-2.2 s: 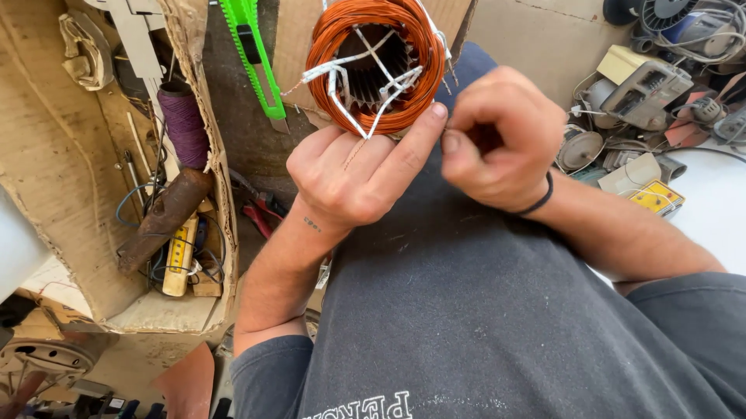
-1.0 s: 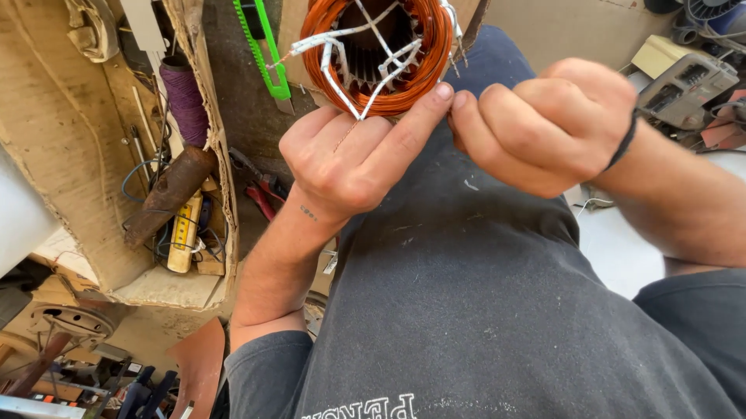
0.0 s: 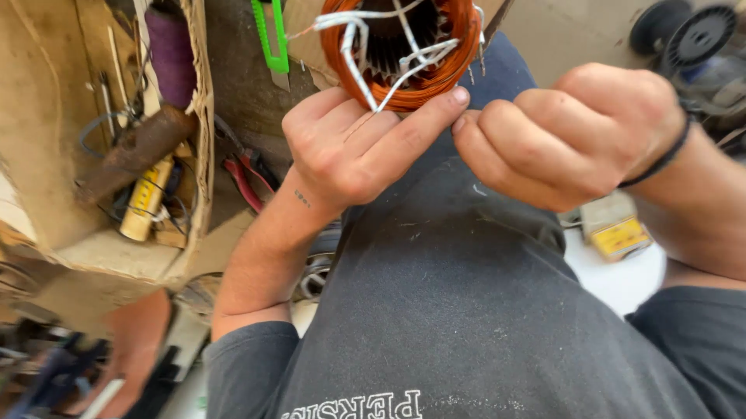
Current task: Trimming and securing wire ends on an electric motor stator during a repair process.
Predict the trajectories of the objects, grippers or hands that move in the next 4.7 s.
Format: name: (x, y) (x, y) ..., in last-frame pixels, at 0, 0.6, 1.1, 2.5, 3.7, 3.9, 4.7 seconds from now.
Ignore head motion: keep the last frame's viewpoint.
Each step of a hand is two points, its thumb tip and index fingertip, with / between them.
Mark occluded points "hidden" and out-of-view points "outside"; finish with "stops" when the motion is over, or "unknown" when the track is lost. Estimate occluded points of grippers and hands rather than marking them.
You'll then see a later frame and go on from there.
white-sleeved copper lead wire ends: hidden hidden (462, 99) (443, 106) (450, 100) (448, 106) (455, 90)
left hand: (443, 114)/(461, 96) (408, 110)/(439, 100) (414, 121)/(417, 111) (374, 162)/(397, 129) (440, 119)/(426, 125) (442, 143)/(435, 131) (450, 133)/(435, 115)
right hand: (479, 127)/(467, 120) (464, 176)/(516, 105) (469, 111)/(465, 113) (432, 112)/(450, 107) (452, 76)/(443, 94) (451, 80)/(445, 98) (471, 54)/(479, 58)

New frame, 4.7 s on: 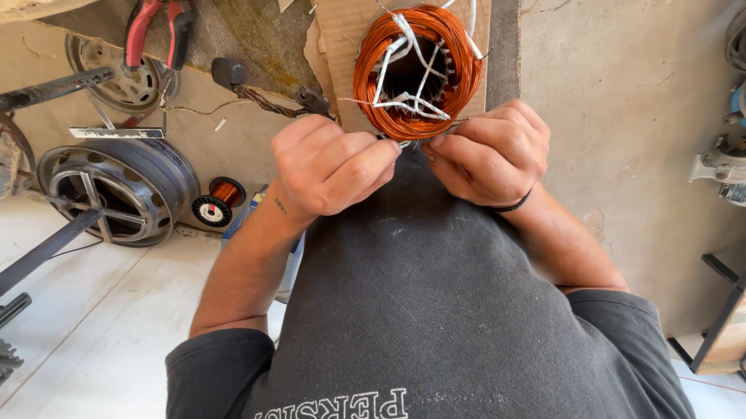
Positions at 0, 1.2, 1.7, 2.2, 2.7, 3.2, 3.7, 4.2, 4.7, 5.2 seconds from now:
white-sleeved copper lead wire ends: (406, 143) (385, 144) (387, 142) (393, 148) (391, 145) (400, 144) (400, 144) (406, 147) stops
left hand: (398, 164)/(396, 145) (341, 131)/(362, 127) (366, 129)/(352, 111) (376, 141)/(343, 79) (370, 135)/(343, 80) (365, 138)/(343, 88) (389, 168)/(375, 161) (400, 176)/(397, 178) (388, 169)/(388, 165) (393, 155)/(388, 153)
right hand: (437, 133)/(439, 140) (406, 150)/(393, 150) (407, 144)/(392, 146) (424, 137)/(406, 149) (411, 138)/(394, 151) (509, 111)/(502, 117) (447, 139)/(459, 120) (460, 125)/(475, 131) (463, 117)/(478, 124) (462, 110)/(473, 111)

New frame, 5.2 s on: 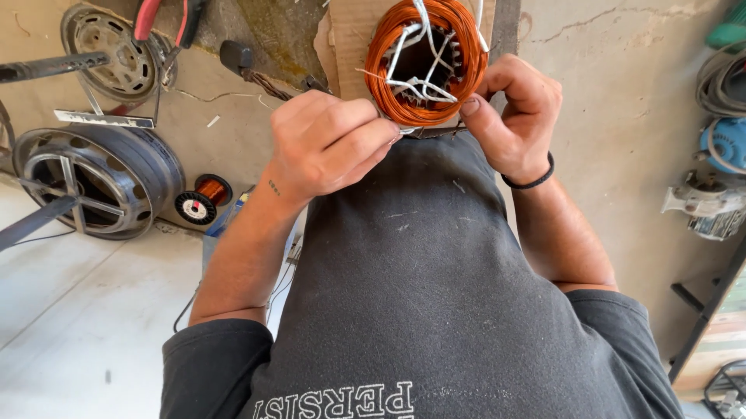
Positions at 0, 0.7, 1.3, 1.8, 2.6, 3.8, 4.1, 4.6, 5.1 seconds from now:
left hand: (398, 128)/(393, 125) (387, 120)/(390, 112) (388, 122)/(392, 119) (388, 120)/(383, 115) (389, 126)/(393, 123) (386, 148)/(383, 125) (369, 139)/(373, 134) (393, 140)/(393, 139) (388, 138)/(388, 135)
right hand: (465, 94)/(474, 99) (450, 100)/(469, 100) (411, 132)/(418, 123) (410, 117)/(415, 125) (438, 115)/(454, 113) (443, 110)/(461, 104) (443, 104)/(471, 88) (445, 105)/(477, 63) (441, 121)/(461, 100)

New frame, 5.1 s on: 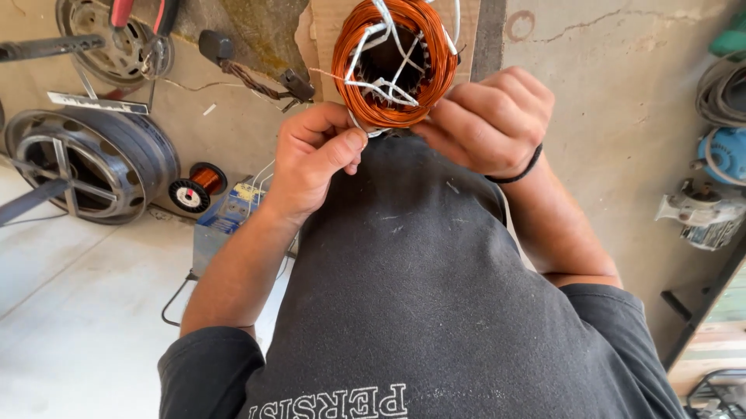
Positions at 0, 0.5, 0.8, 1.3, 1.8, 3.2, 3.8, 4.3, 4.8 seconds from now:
white-sleeved copper lead wire ends: (372, 134) (366, 133) (358, 119) (366, 135) hidden hidden (372, 121) (376, 126) (371, 118)
left hand: (360, 137)/(361, 133) (365, 134)/(357, 126) (356, 114)/(347, 114) (362, 117)/(361, 114) (352, 115)/(364, 117) (367, 110)/(352, 127) (364, 105)/(327, 115) (362, 99)/(336, 118) (359, 102)/(337, 118)
right hand: (412, 122)/(432, 101) (362, 149)/(371, 128) (356, 129)/(367, 125) (370, 145)/(382, 142) (376, 124)/(378, 143) (383, 134)/(366, 147) (378, 122)/(383, 144) (385, 151)/(376, 155) (383, 124)/(386, 123)

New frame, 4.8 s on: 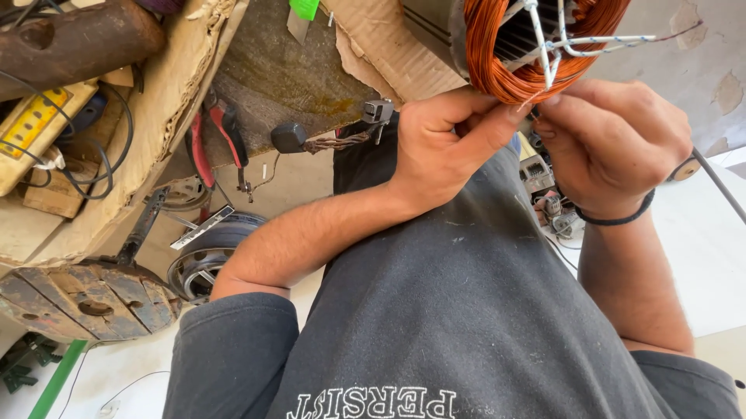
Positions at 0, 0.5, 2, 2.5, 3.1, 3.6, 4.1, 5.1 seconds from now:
left hand: (518, 110)/(494, 140) (515, 109)/(483, 141) (517, 109)/(489, 136) (515, 107)/(477, 137) (521, 105)/(477, 140) (517, 106)/(498, 130) (515, 105)/(495, 131) (517, 103)/(485, 136)
right hand: (548, 108)/(547, 103) (541, 107)/(553, 101) (536, 96)/(552, 110) (537, 112)/(546, 108) (527, 128)/(566, 108) (543, 100)/(558, 99) (531, 122)/(535, 116) (541, 94)/(553, 100)

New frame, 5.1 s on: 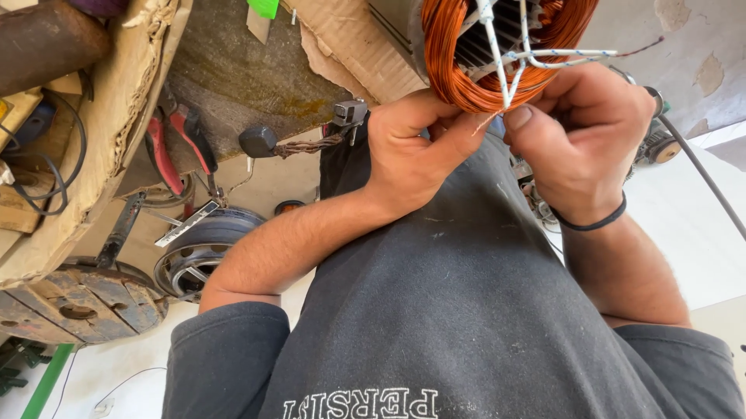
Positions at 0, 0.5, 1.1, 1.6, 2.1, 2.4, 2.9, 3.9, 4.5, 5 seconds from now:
white-sleeved copper lead wire ends: (501, 121) (493, 120) (495, 123) (495, 118) (494, 121) (488, 124) (488, 122) (482, 124) stops
left hand: (487, 111)/(456, 144) (481, 108)/(449, 144) (483, 109)/(464, 134) (478, 108)/(457, 136) (481, 108)/(465, 132) (476, 108)/(450, 138) (475, 110)/(462, 129) (466, 137)/(466, 126) (462, 140)/(450, 128) (462, 142)/(458, 124)
right hand: (513, 100)/(526, 105) (510, 117)/(515, 108) (524, 113)/(512, 133) (496, 119)/(513, 106) (514, 106)/(494, 131) (495, 125)/(507, 119) (496, 122)/(505, 118) (491, 129)/(501, 112) (491, 112)/(500, 112) (497, 116)/(502, 109)

